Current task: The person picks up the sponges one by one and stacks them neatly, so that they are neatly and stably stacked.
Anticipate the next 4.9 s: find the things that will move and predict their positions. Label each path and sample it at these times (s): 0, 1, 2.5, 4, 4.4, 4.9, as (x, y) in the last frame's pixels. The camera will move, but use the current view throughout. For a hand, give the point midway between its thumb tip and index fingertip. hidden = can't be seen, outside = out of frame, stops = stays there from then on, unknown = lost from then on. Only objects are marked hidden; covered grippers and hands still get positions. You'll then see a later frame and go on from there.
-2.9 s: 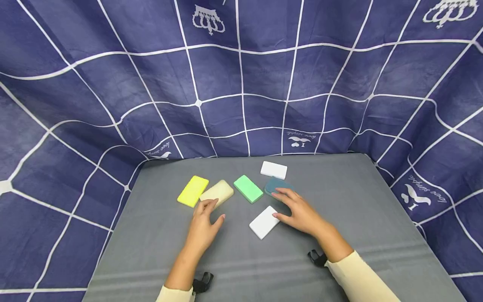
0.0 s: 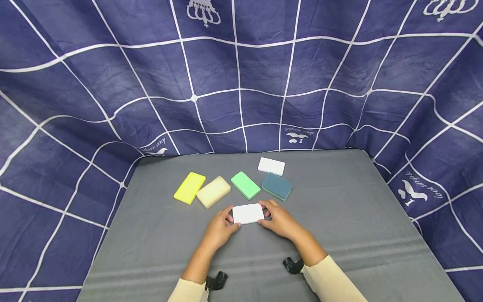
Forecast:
right hand: (256, 215) (255, 215) (255, 196) (251, 195) (252, 196) (256, 194)

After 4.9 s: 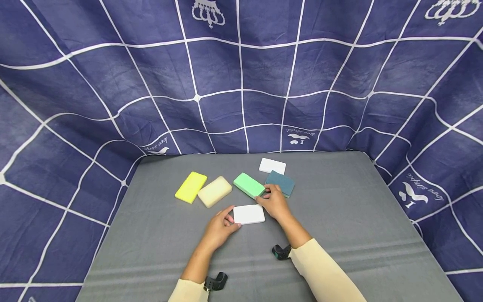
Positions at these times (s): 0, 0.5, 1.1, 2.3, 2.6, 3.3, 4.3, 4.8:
light green sponge: (249, 185) (251, 186) (250, 194) (248, 211) stops
right hand: (257, 194) (261, 193) (263, 198) (260, 212) stops

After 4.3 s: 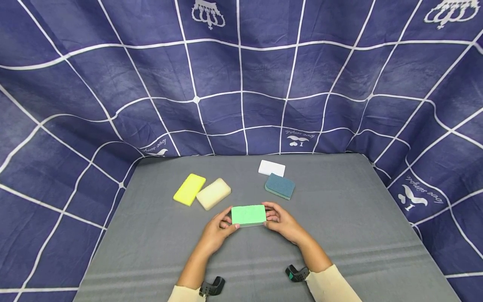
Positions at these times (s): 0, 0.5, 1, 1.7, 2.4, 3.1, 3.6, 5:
right hand: (261, 216) (260, 216) (260, 214) (272, 199) (287, 188) stops

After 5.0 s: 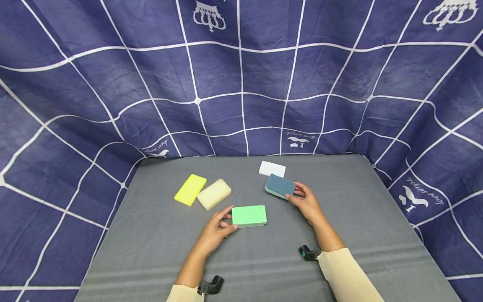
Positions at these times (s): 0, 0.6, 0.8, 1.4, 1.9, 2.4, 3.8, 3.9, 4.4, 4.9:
dark teal sponge: (280, 187) (277, 189) (275, 191) (269, 197) (260, 203) (254, 209) (249, 212) stops
right hand: (289, 190) (287, 193) (285, 196) (279, 202) (270, 206) (262, 212) stops

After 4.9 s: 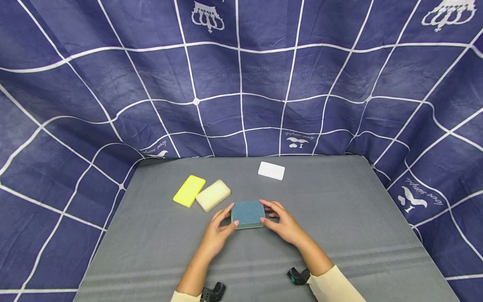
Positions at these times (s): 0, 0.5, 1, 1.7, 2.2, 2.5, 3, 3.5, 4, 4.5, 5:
right hand: (259, 213) (258, 214) (258, 211) (272, 193) (278, 184) (281, 180) (281, 176) stops

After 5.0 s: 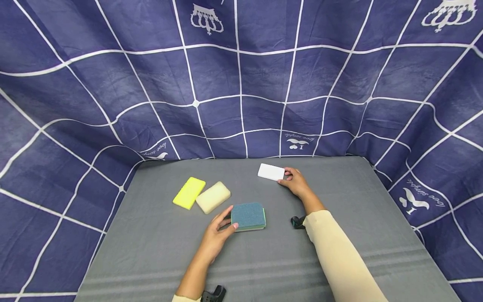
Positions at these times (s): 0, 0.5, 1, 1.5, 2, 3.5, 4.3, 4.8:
white sponge: (271, 172) (272, 172) (273, 172) (271, 175) (268, 181) (251, 209) (248, 213) (249, 213)
right hand: (280, 176) (281, 175) (282, 177) (281, 181) (279, 188) (263, 212) (260, 214) (259, 214)

